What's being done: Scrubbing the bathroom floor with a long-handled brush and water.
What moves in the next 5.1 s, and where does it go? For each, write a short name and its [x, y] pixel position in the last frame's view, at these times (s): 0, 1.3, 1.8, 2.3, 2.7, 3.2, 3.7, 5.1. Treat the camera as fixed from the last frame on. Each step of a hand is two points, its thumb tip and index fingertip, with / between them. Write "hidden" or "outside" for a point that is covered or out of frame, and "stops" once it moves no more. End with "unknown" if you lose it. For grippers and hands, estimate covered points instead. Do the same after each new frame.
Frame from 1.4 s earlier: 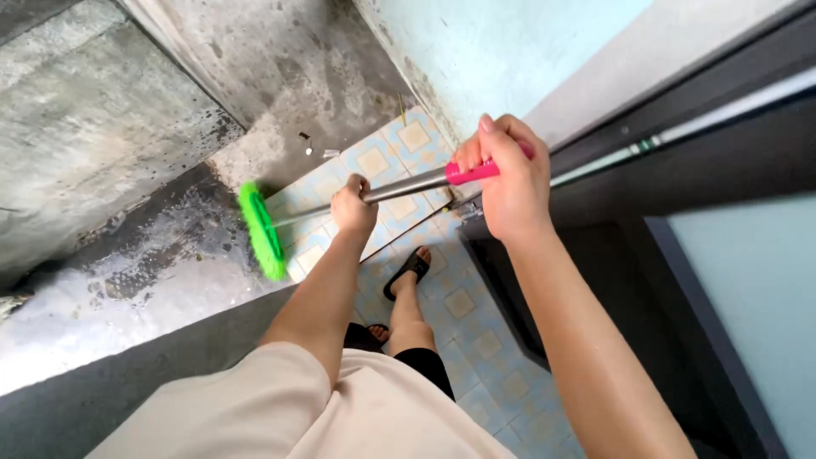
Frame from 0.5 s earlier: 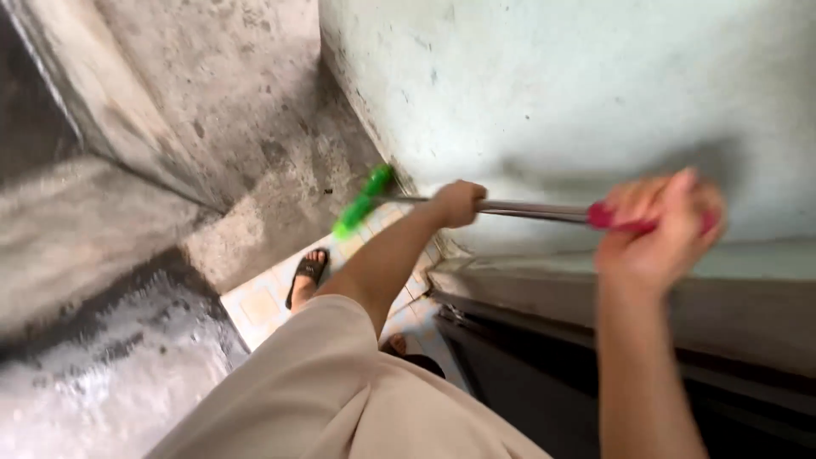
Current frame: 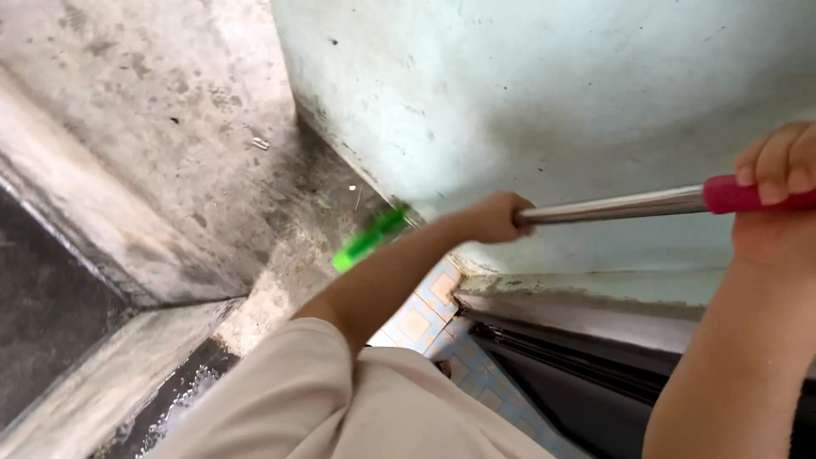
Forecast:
long-handled green brush with pink grip: [535, 215] outside outside outside outside outside outside outside
left hand: [530, 233]/[529, 232] outside outside outside outside outside outside outside
right hand: [785, 141]/[752, 196] outside outside outside outside outside outside outside

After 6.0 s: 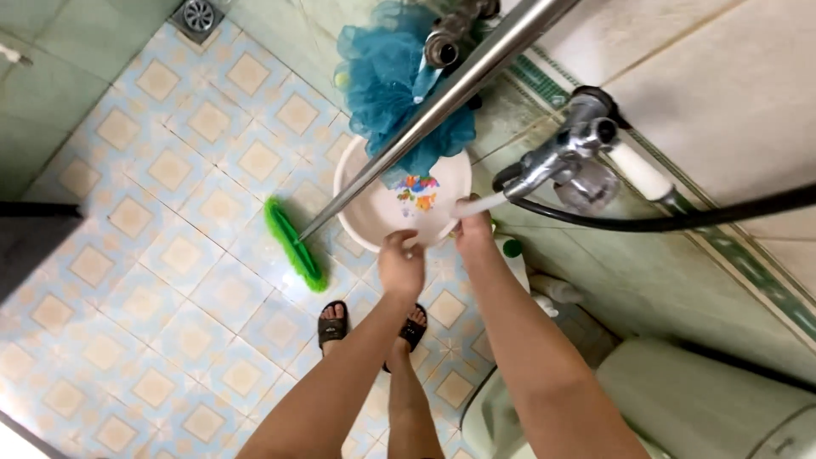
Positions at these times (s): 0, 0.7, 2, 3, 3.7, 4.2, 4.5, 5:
small plastic basin with cartoon print: [403, 191] [420, 251] [404, 175] [433, 283] [403, 201] [426, 202] [417, 240] [444, 305]
chrome faucet with white lever: [612, 147] [612, 147] [612, 147] [612, 147] [612, 147] [612, 147] [612, 147] [603, 184]
left hand: [417, 247]/[415, 234] [390, 249]/[387, 252] [431, 221]/[426, 217] [372, 276]/[377, 287] [375, 258]/[357, 249] [377, 240]/[363, 233] [382, 277]/[380, 276] [389, 355]/[412, 363]
right hand: [455, 204]/[460, 199] [448, 226]/[448, 233] [451, 206]/[462, 196] [473, 249]/[475, 251] [458, 213]/[469, 200] [476, 235]/[493, 226] [474, 245]/[485, 228] [589, 217]/[635, 173]

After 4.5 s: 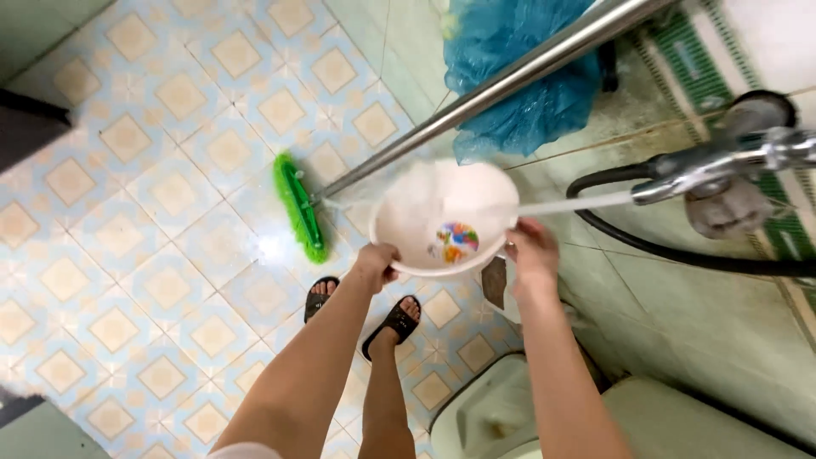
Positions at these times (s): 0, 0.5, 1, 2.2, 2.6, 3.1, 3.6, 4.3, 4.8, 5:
long-handled green brush with pink grip: [465, 110] [465, 110] [465, 110] [465, 110] [439, 135] [530, 444] outside outside outside outside
small plastic basin with cartoon print: [445, 218] [469, 280] [418, 342] outside stops
left hand: [398, 249]/[396, 248] [401, 329]/[426, 341] [354, 377]/[369, 395] outside [446, 125]/[446, 77] [461, 337]/[484, 314] [338, 406]/[356, 415] outside outside outside
right hand: [512, 233]/[527, 219] [714, 208]/[804, 163] outside/[524, 447] outside outside unknown

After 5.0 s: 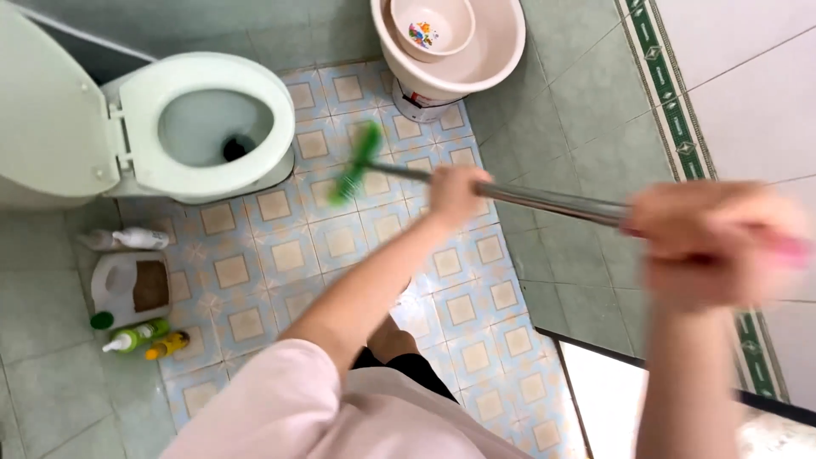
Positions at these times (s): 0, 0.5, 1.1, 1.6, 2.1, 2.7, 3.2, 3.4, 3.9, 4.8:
long-handled green brush with pink grip: [491, 190] [564, 140] [443, 79] [609, 138] [599, 257] [674, 450] outside outside outside outside
left hand: [481, 185]/[491, 183] [556, 170]/[551, 168] [435, 96]/[431, 95] [592, 175]/[580, 178] [560, 269]/[572, 271] [619, 428]/[613, 425] outside outside outside outside
right hand: [721, 222]/[699, 234] [720, 69]/[716, 101] [514, 84]/[513, 88] [778, 132]/[772, 139] [741, 311]/[730, 311] outside outside outside outside outside

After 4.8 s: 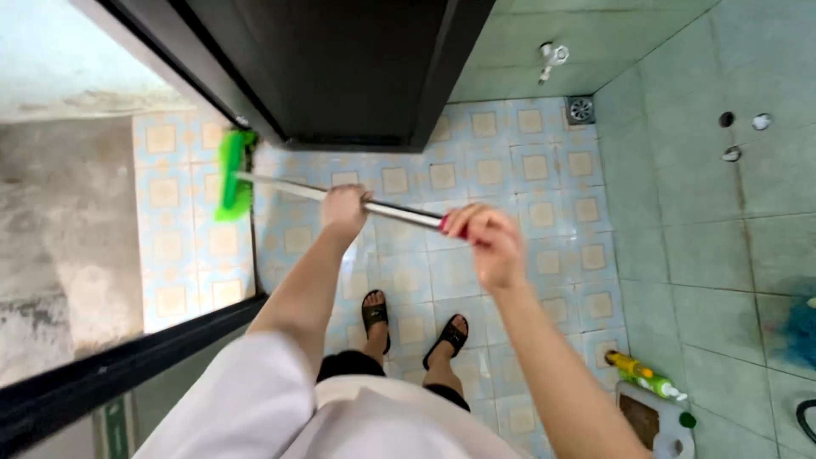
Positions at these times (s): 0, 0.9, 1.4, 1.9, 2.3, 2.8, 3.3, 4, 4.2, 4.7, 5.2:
long-handled green brush with pink grip: [351, 201] [785, 122] [675, 83] outside outside outside outside outside outside outside [416, 29]
dark door with frosted glass panel: [338, 64] [338, 64] [338, 64] [338, 64] [360, 18] outside outside [335, 51] [241, 179] stops
left hand: [368, 198]/[364, 202] [770, 147]/[757, 145] [625, 115]/[618, 118] [799, 49]/[787, 52] [514, 44]/[476, 64] [494, 24]/[450, 51] [683, 31]/[678, 12] [520, 64]/[508, 62] outside [488, 19]/[485, 29] [407, 42]/[397, 44]
right hand: [477, 234]/[477, 242] outside outside outside outside outside outside outside outside outside outside

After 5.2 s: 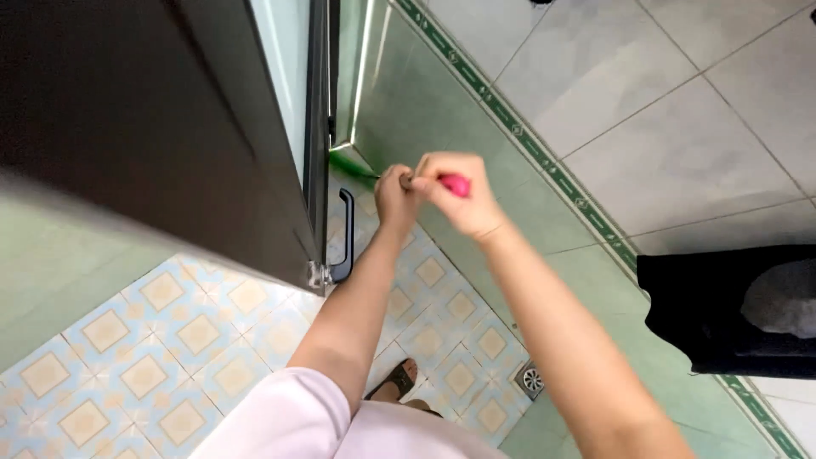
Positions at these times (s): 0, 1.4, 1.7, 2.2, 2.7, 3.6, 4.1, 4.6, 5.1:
long-handled green brush with pink grip: [405, 181] [377, 420] [395, 372] [512, 451] outside [459, 379] [349, 264] [353, 209] [356, 202]
dark door with frosted glass panel: [242, 140] [241, 166] [288, 196] [389, 241] stops
left hand: [415, 188]/[407, 182] [264, 270]/[186, 238] [317, 289]/[248, 251] [516, 416]/[521, 398] outside [450, 368]/[449, 363] [352, 269]/[350, 266] [370, 237]/[371, 237] [375, 229]/[375, 231]
right hand: [415, 186]/[425, 192] [389, 392]/[409, 408] [390, 390]/[415, 392] outside outside outside [423, 324]/[419, 325] [439, 258]/[429, 271] [450, 238]/[435, 251]

